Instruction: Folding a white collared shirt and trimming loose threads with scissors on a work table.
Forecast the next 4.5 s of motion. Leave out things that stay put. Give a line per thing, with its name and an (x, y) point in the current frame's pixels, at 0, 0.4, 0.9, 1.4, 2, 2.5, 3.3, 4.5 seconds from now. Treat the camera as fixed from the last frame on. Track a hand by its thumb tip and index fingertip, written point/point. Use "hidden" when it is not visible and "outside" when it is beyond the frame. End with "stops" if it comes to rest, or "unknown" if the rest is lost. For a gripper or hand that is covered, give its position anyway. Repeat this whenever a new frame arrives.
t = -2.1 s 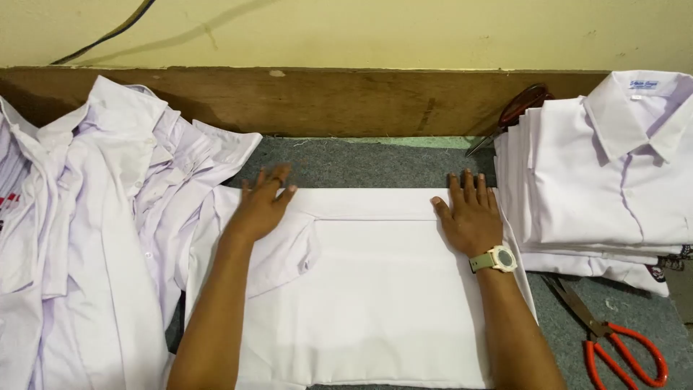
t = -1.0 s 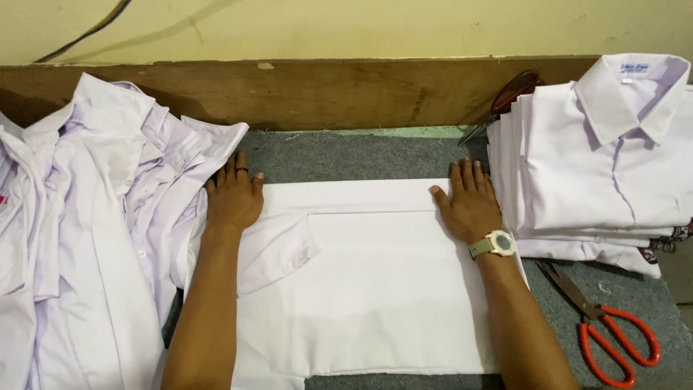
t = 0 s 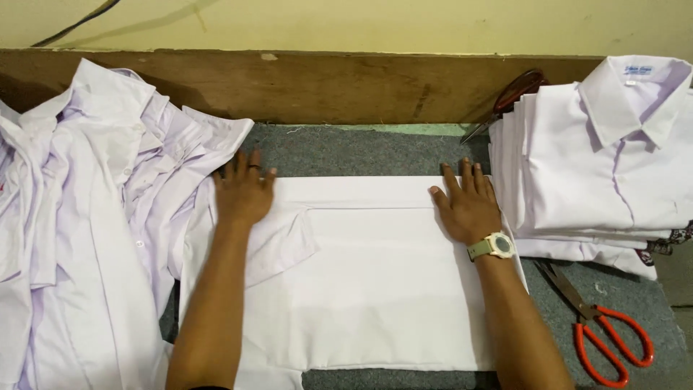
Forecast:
left hand: (274, 169)/(255, 153) (258, 173)/(240, 154) (299, 185)/(290, 163) (269, 180)/(254, 164) (431, 202)/(417, 169) (462, 210)/(445, 180) (488, 237)/(479, 196) (433, 222)/(436, 185)
right hand: (432, 188)/(445, 168) (433, 188)/(445, 168) (382, 204)/(398, 174) (429, 200)/(447, 176) (245, 233)/(229, 188) (236, 226)/(227, 185) (197, 235)/(200, 194) (300, 148)/(294, 119)

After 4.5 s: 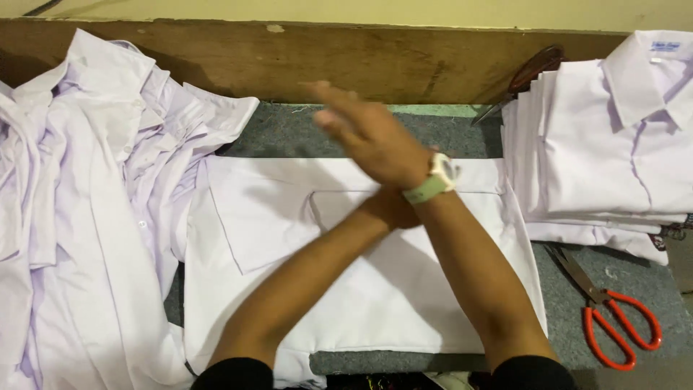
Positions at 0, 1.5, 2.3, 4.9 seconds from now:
left hand: (446, 202)/(450, 164) (341, 202)/(325, 175) (336, 260)/(330, 219) (177, 386)/(186, 366)
right hand: (317, 116)/(308, 87) (451, 218)/(458, 193) (453, 219)/(467, 197) (540, 339)/(532, 328)

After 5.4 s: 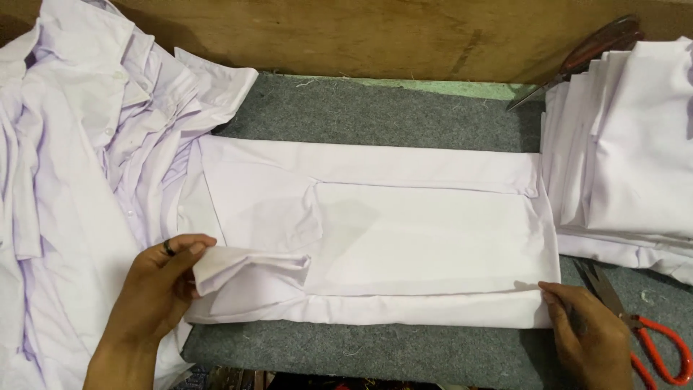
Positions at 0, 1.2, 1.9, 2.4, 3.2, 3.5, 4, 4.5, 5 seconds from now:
white collared shirt: (374, 234) (372, 218) (367, 224) (366, 224) (367, 226) (369, 226) (370, 227) (374, 237) (374, 237)
left hand: (201, 247)/(211, 244) (203, 215)/(197, 194) (179, 266)/(177, 277) (173, 259)/(179, 270) (242, 277)/(243, 262) (262, 273)/(261, 257) (270, 246)/(271, 221) (268, 224)/(262, 189) (287, 186)/(271, 152)
right hand: (550, 299)/(543, 287) (546, 269)/(549, 253) (338, 245)/(332, 231) (281, 264)/(285, 254) (288, 261)/(289, 251) (289, 257)/(293, 252) (290, 249)/(285, 231) (295, 232)/(296, 193) (295, 256)/(308, 207)

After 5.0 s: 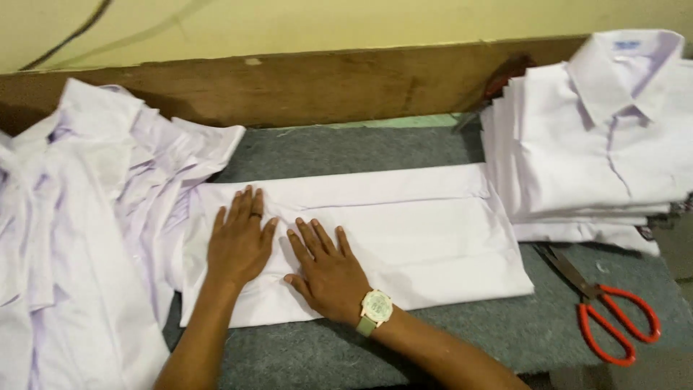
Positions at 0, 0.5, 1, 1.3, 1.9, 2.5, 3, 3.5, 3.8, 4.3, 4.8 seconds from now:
white collared shirt: (352, 247) (352, 247) (354, 243) (355, 239) (353, 238) (347, 239) (347, 239) (359, 244) (365, 248) stops
left hand: (275, 217)/(259, 192) (271, 217)/(256, 194) (272, 220)/(258, 196) (271, 223)/(258, 195) (289, 220)/(272, 189) (387, 268)/(390, 234) (378, 263)/(387, 235) (189, 310)/(185, 298) (188, 330)/(180, 315) (178, 323)/(163, 338) (180, 323)/(166, 327)
right hand: (288, 276)/(296, 232) (444, 266)/(458, 235) (505, 271)/(509, 271) (504, 268)/(520, 249) (504, 256)/(514, 246) (466, 270)/(476, 240) (390, 277)/(401, 240) (426, 280)/(437, 241) (425, 282)/(437, 241) (427, 282)/(438, 241) (444, 276)/(457, 239)

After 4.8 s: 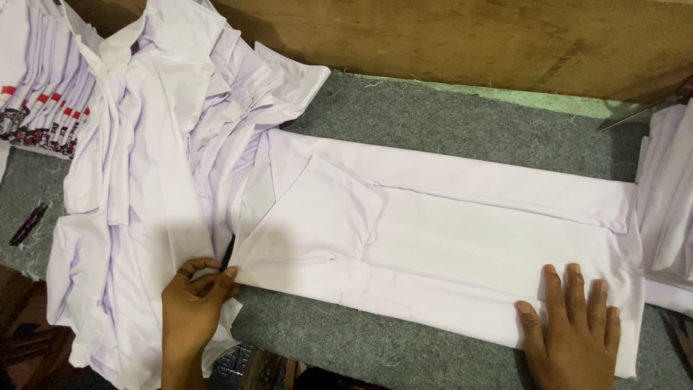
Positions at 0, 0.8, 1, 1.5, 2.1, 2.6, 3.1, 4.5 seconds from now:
white collared shirt: (435, 247) (418, 238) (421, 238) (422, 265) (415, 304) (420, 311) (433, 310) (464, 261)
left hand: (234, 269)/(221, 268) (236, 266)/(220, 260) (232, 270)/(217, 259) (225, 297)/(209, 277) (203, 310)/(186, 276) (254, 206)/(252, 184) (250, 185)/(258, 173) (370, 92)/(362, 99)
right hand: (522, 308)/(554, 269) (550, 320)/(585, 279) (615, 350)/(654, 336) outside outside (644, 291)/(655, 300) (680, 303)/outside outside

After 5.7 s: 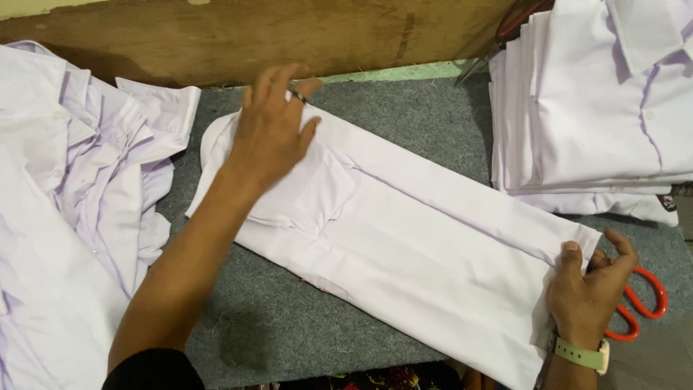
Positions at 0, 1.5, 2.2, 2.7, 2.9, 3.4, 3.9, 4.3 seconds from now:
white collared shirt: (390, 233) (374, 222) (374, 222) (374, 222) (374, 222) (374, 222) (375, 226) (360, 221)
left hand: (317, 123)/(314, 92) (271, 217)/(250, 175) (322, 121)/(298, 90) (319, 103)/(287, 77) (318, 100)/(289, 71) (223, 160)/(191, 147) (212, 145)/(200, 141) (176, 124)/(173, 115)
right hand: (573, 245)/(609, 233) (506, 277)/(543, 248) (441, 291)/(462, 251) (486, 266)/(520, 236) (505, 274)/(534, 243) (535, 298)/(570, 277) (544, 277)/(587, 258) (529, 259)/(563, 239)

